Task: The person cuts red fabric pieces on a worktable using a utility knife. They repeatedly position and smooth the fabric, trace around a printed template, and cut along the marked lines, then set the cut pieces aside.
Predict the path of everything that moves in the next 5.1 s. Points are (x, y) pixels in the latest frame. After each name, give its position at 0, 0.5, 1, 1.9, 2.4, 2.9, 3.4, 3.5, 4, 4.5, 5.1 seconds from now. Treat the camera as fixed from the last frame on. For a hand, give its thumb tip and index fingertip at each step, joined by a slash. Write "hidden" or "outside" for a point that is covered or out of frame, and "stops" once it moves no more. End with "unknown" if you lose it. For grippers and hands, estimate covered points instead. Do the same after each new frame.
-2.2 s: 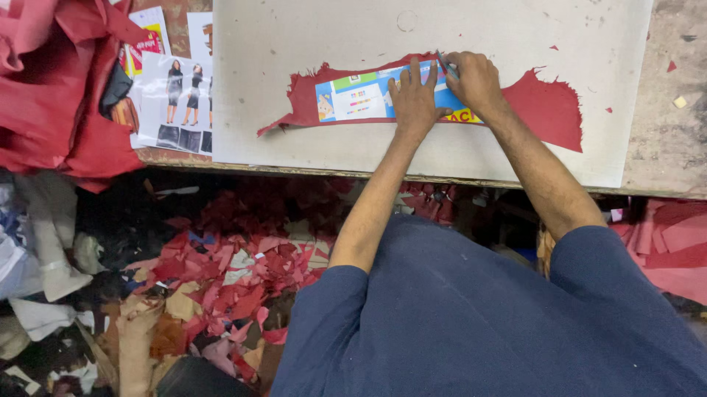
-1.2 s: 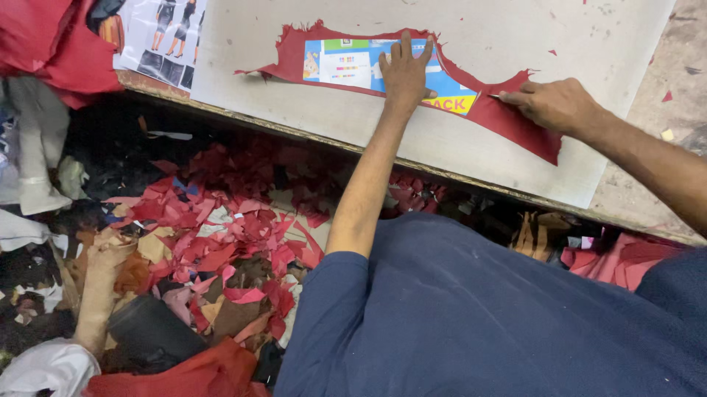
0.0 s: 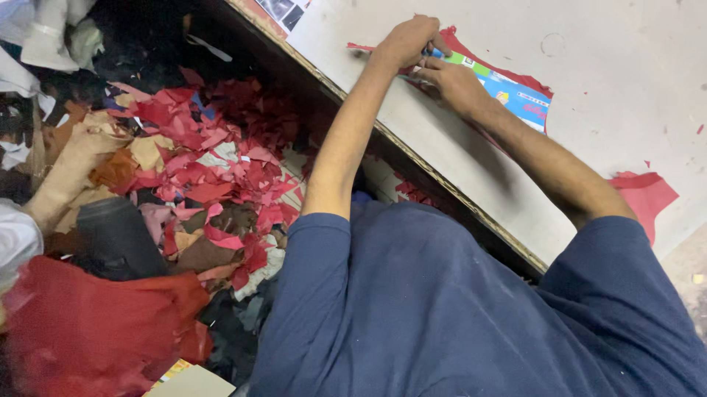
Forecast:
teal utility knife: (415, 69) (462, 107) (588, 232) (434, 39) (487, 67) (610, 141) (419, 64) (419, 55) (398, 86) (542, 139) (545, 179)
blue printed cardboard template: (492, 86) (492, 86) (492, 86) (492, 86) (492, 86) (492, 86) (492, 86) (492, 86) (492, 86) (496, 112) (485, 125)
long red fabric panel: (492, 72) (492, 72) (492, 72) (492, 72) (492, 72) (492, 72) (492, 72) (492, 72) (492, 72) (469, 121) (511, 117)
thin ragged red fabric trimming: (401, 48) (401, 48) (401, 48) (401, 48) (401, 48) (400, 41) (408, 48) (408, 47) (412, 55) (415, 55) (441, 52)
left hand: (447, 40)/(450, 41) (446, 57)/(460, 47) unknown
right hand: (423, 88)/(413, 74) (465, 116)/(453, 101) (600, 244)/(582, 220) (432, 44)/(433, 34) (485, 74)/(483, 64) (612, 163)/(611, 149) (419, 76)/(428, 62) (419, 69)/(428, 55) (398, 112)/(408, 97) (508, 148)/(550, 140) (528, 179)/(533, 172)

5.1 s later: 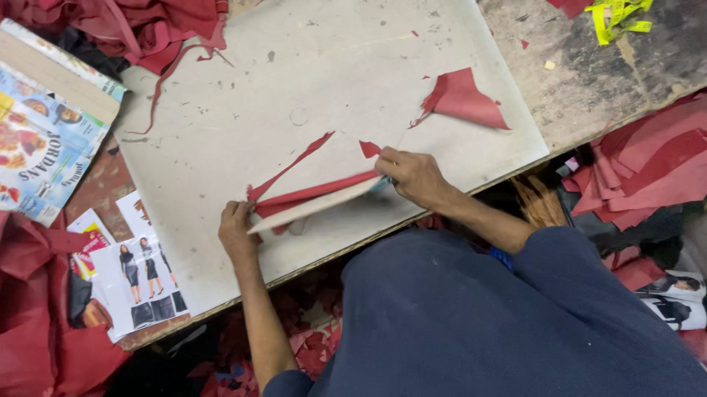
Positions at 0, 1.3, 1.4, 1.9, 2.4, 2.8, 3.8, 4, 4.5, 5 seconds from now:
teal utility knife: (381, 183) (489, 93) (453, 132) (433, 28) (453, 54) stops
blue printed cardboard template: (320, 204) (553, 6) stops
long red fabric panel: (318, 191) (501, 47) stops
triangular red fabric offcut: (464, 99) (464, 99) (432, 120) (428, 140) (278, 332) hidden hidden hidden hidden hidden
thin ragged red fabric trimming: (260, 196) (398, 102) (375, 117) (358, 147) (256, 333) hidden hidden hidden hidden hidden
large ragged red fabric piece: hidden hidden hidden hidden hidden (169, 7) (237, 132) (265, 158) (312, 195) (271, 183)
left hand: (248, 211)/(252, 202) (399, 141)/(408, 132) (359, 152)/(369, 138) (409, 164)/(415, 161) (267, 343)/(269, 343) (206, 322)/(191, 319) (260, 245)/(263, 234) (311, 294)/(315, 281) (325, 223)/(303, 215) (330, 240)/(326, 246)
right hand: (391, 171)/(385, 168) (470, 105)/(473, 114) (444, 150)/(439, 147) (424, 83)/(434, 43) (346, 190)/(324, 187) (194, 33)/(163, 8) (280, 232)/(285, 220) (365, 240)/(361, 234) (509, 295)/(527, 295) (393, 209)/(386, 193)

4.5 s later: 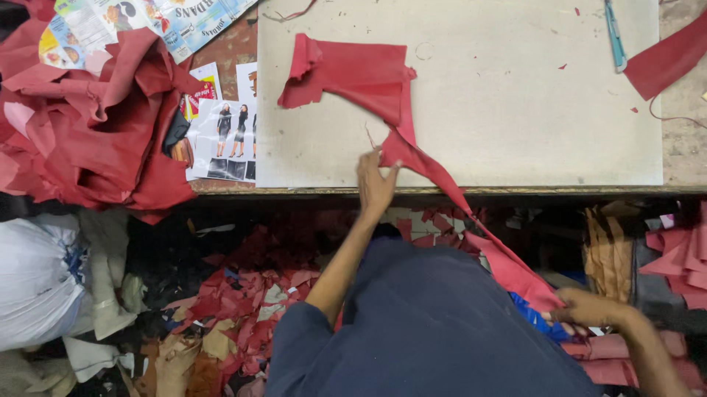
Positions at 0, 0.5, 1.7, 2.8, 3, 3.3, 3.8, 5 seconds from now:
large ragged red fabric piece: (398, 138) (370, 107) (458, 34) (460, 80) (450, 83) (450, 83) (450, 83) (442, 97)
left hand: (401, 165)/(384, 150) (397, 184)/(390, 188) outside (446, 96)/(464, 70) (459, 136)/(473, 94) (447, 60)/(433, 26) (513, 172)/(498, 127) (467, 119)/(428, 78)
right hand: (541, 313)/(559, 322) (476, 175)/(476, 158) (578, 48)/(614, 17) (377, 157)/(390, 114) (413, 174)/(422, 132) (520, 163)/(550, 128) (545, 155)/(558, 149) (552, 146)/(552, 126)

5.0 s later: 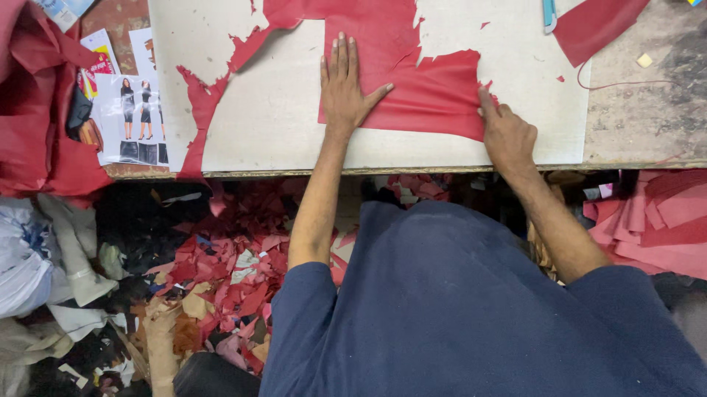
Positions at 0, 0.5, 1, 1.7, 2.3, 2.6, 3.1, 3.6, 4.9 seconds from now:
teal utility knife: (549, 13) outside outside (416, 4) (411, 101) (403, 169) (409, 20) (377, 0) (337, 22)
large ragged red fabric piece: (381, 55) (364, 27) stops
left hand: (394, 85)/(348, 37) (436, 166)/(434, 105) (406, 82)/(414, 37) outside (417, 11)/outside (417, 9)/outside outside outside outside
right hand: (484, 114)/(484, 91) (525, 6)/outside outside (427, 22)/(435, 18) (420, 129)/(427, 121) (412, 189)/(415, 192) (426, 33)/(434, 41) (379, 15)/(379, 13) (346, 55)/(347, 54)

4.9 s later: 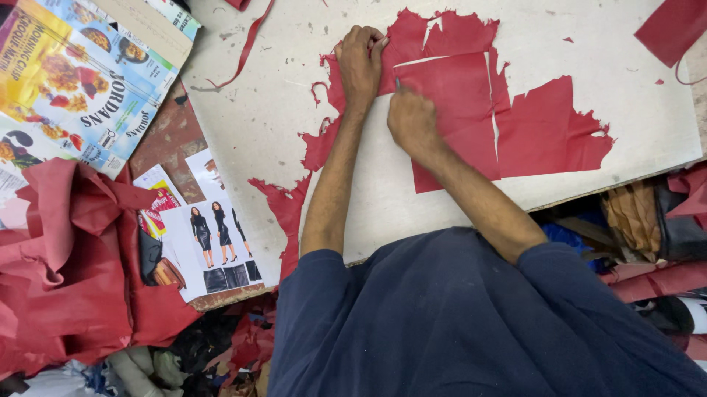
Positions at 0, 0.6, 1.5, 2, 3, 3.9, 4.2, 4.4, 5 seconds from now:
teal utility knife: (399, 85) (440, 66) (503, 140) (445, 132) (631, 241) (545, 150) (535, 108) (496, 119) (472, 281)
large ragged red fabric piece: (337, 94) (351, 69) (355, 67) (355, 67) (355, 67) (494, 149) (465, 121) (459, 136) (378, 285)
rectangular red fabric piece: (453, 119) (453, 119) (454, 137) (432, 143) (669, 26) stops
small jagged red fabric offcut: (549, 130) (549, 130) (549, 130) (549, 130) (632, 241) hidden hidden hidden hidden
left hand: (385, 38)/(380, 41) (431, 71)/(462, 55) (457, 71)/(450, 54) (414, 88)/(412, 71) (567, 44)/(597, 10) (394, 159)/(390, 139) unknown
right hand: (398, 109)/(399, 107) (437, 80)/(443, 80) (493, 148)/(500, 138) (433, 146)/(451, 121) (626, 237)/(622, 239) (528, 157)/(519, 145) (513, 127)/(517, 92) (482, 132)/(477, 118) (474, 294)/(452, 287)

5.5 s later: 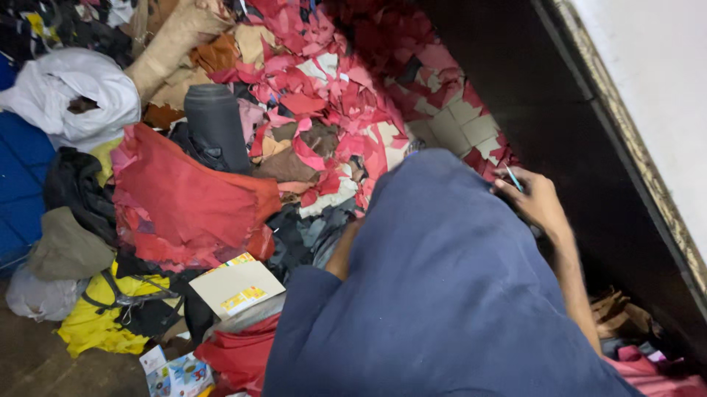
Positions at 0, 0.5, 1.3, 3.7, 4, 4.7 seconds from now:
teal utility knife: (515, 180) (519, 171) outside hidden hidden outside
left hand: (372, 220)/(370, 211) (351, 140)/(351, 134) (443, 81)/(447, 70) outside outside (695, 25)/(693, 6)
right hand: (497, 182)/(494, 171) (506, 178)/(508, 170) outside unknown

